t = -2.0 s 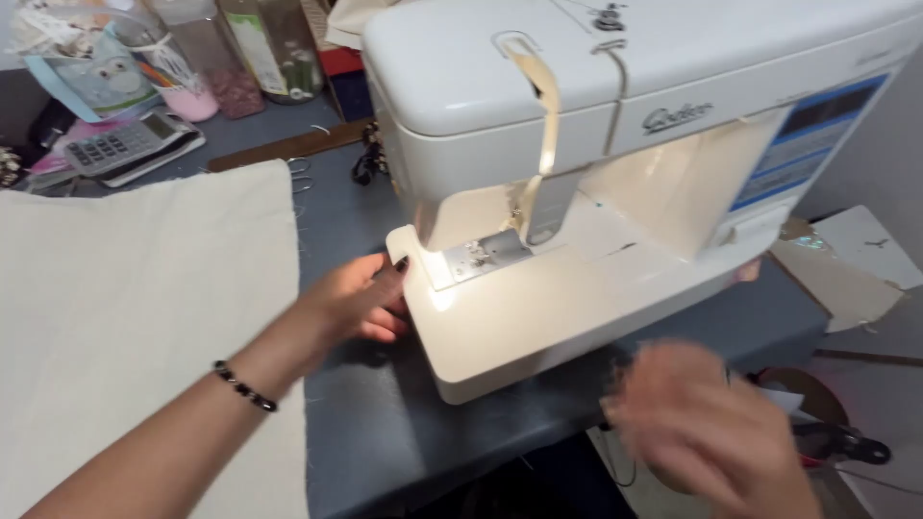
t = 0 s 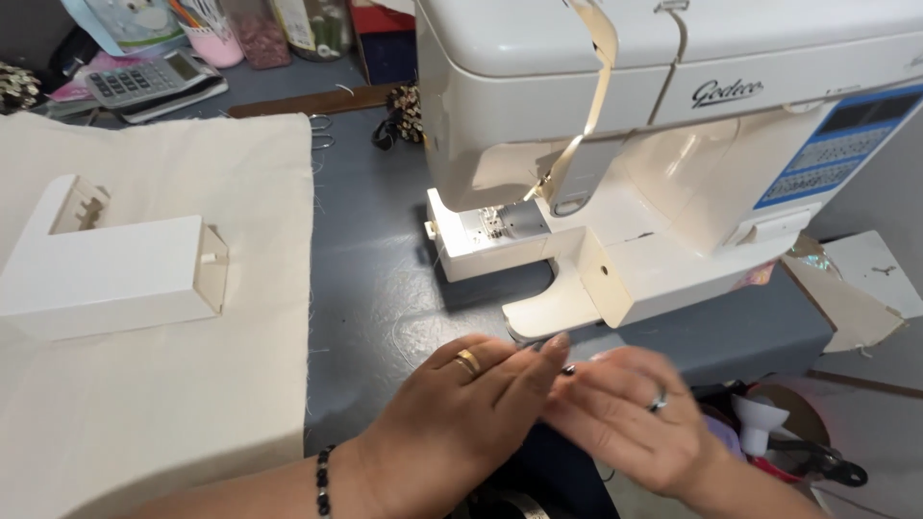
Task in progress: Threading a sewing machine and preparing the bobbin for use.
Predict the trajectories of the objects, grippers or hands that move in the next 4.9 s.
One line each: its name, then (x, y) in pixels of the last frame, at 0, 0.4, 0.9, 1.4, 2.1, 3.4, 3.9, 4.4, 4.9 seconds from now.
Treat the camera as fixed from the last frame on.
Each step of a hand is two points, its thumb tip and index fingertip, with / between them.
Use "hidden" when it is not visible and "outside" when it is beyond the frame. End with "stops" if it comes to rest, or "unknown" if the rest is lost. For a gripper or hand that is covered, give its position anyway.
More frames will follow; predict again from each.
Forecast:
white hinged bobbin compartment cover: (499, 258) (499, 258) (499, 258) (499, 258) (499, 258) (500, 282) stops
metal bobbin case: hidden hidden hidden hidden hidden (495, 250) (497, 253) (482, 273) (378, 318)
left hand: (527, 381)/(561, 346) (437, 407)/(485, 366) (336, 179)/(363, 178) (417, 279)/(402, 289) (356, 99)/(374, 66) (488, 309)/(477, 261) (486, 283)/(484, 262) (472, 300)/(477, 300) (366, 302)/(357, 341)
right hand: (562, 395)/(549, 392) (490, 426)/(484, 404) (565, 348)/(566, 340) (574, 343)/(570, 336) (570, 346)/(564, 340) (561, 357)/(559, 353) (563, 360)/(563, 357) (556, 356)/(555, 352) (482, 367)/(471, 357)

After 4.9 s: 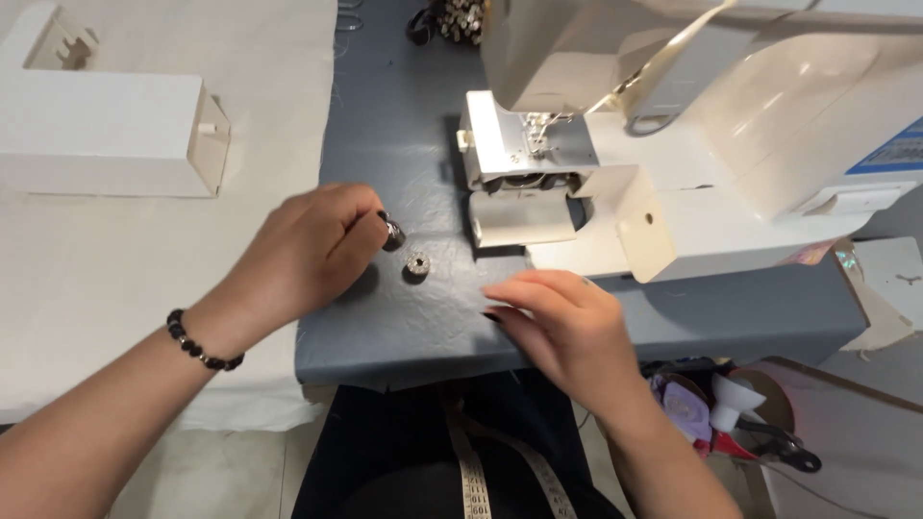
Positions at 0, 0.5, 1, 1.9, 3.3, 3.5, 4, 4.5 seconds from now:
metal bobbin case: (391, 234) (379, 227) (368, 221) stops
small metal bobbin: (417, 267) (374, 229) (526, 291) (598, 476) (519, 327) (478, 382) (512, 453) (529, 465)
white thread strand: hidden hidden hidden (553, 150) (552, 288) (578, 302) (525, 425) (531, 434)
left hand: (381, 213)/(365, 255) (387, 213)/(362, 217) (512, 308)/(551, 263) (577, 471)/(626, 482) (504, 338)/(527, 317) (470, 395)/(480, 368) (501, 460)/(490, 434) (523, 488)/(529, 459)
right hand: (498, 305)/(489, 292) (424, 294)/(418, 276) (533, 310)/(539, 301) (567, 159)/(567, 150) (580, 324)/(551, 313) (584, 333)/(548, 344) (557, 474)/(532, 487) outside

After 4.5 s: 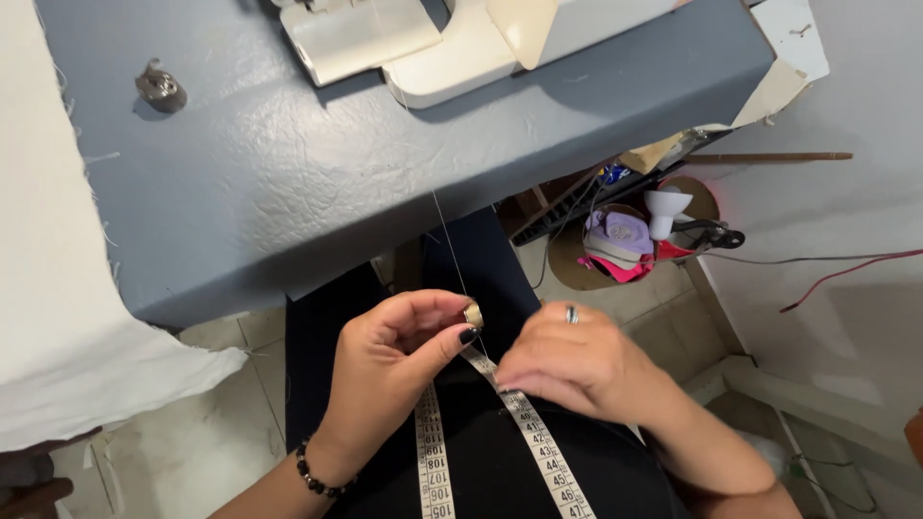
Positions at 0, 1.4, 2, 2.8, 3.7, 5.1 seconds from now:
small metal bobbin: (473, 314) (427, 334) (448, 326) (460, 317) (461, 286) (512, 137)
white thread strand: (461, 281) (469, 298) (467, 282) (458, 277) (447, 242) (414, 59)
left hand: (470, 336)/(468, 308) (425, 349)/(432, 324) (433, 330)/(459, 301) (457, 326)/(460, 303) (452, 302)/(451, 279) (487, 154)/(496, 115)
right hand: (508, 384)/(499, 375) (505, 282)/(501, 281) (507, 301)/(503, 303) (472, 332)/(475, 330) (478, 314)/(471, 316) (524, 182)/(522, 184)

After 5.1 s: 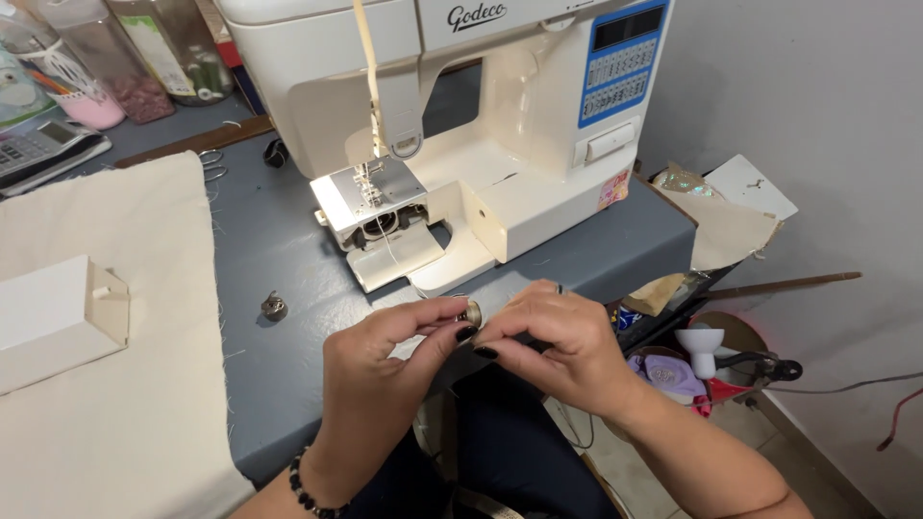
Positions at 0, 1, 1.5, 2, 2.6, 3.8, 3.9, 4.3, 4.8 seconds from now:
small metal bobbin: (472, 314) (499, 304) (571, 397) (612, 114) outside outside outside stops
white thread strand: (408, 281) (480, 334) (521, 364) hidden hidden hidden hidden hidden hidden
left hand: (458, 326)/(459, 303) (508, 325)/(480, 295) (487, 340)/(494, 348) unknown
right hand: (484, 341)/(483, 342) (513, 331)/(509, 299) (577, 419)/(559, 387) unknown

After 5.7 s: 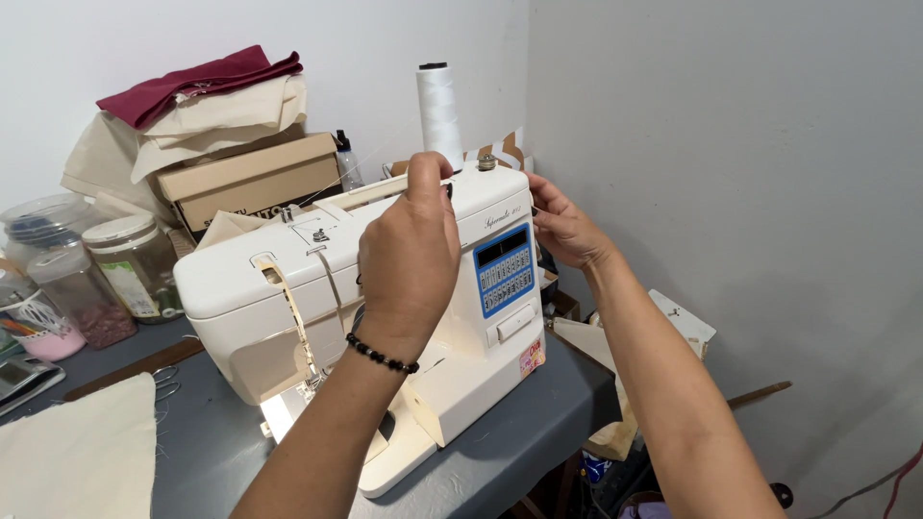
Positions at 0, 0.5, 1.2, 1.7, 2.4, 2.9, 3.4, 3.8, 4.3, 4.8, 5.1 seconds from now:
white thread spool: (438, 114) (438, 114) (438, 114) (463, 114) (439, 121) (438, 122) (441, 118) (433, 120) (440, 121) (442, 119) (448, 121)
left hand: (437, 197)/(441, 178) (445, 199)/(448, 182) (476, 236)/(468, 223) (506, 271)/(475, 265) (508, 275)/(478, 273) (515, 280)/(486, 274) (520, 279)/(490, 282) (521, 278)/(493, 279) stops
right hand: (526, 215)/(519, 174) (511, 136)/(493, 153) (493, 111)/(469, 156) (442, 135)/(459, 108) (420, 131)/(436, 97) (420, 136)/(434, 95) (419, 137)/(430, 92) (421, 135)/(433, 98) (420, 138)/(434, 93) (417, 139)/(433, 97) (418, 138)/(432, 88)

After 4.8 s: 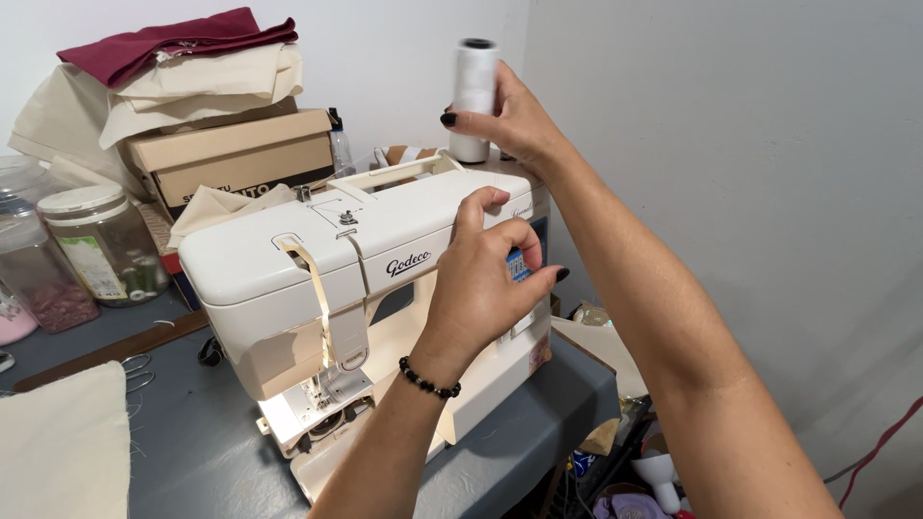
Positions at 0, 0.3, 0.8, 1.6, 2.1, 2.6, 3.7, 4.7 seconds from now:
white thread spool: (473, 101) (478, 104) (464, 101) (492, 100) (470, 101) (470, 101) (476, 103) (479, 100)
right hand: (448, 119)/(462, 77) (450, 119)/(462, 66) (450, 120)/(463, 67) (469, 87)/(479, 58) (480, 84)/(473, 83) (508, 140)/(507, 143) (487, 106)/(491, 84) (444, 128)/(457, 80)

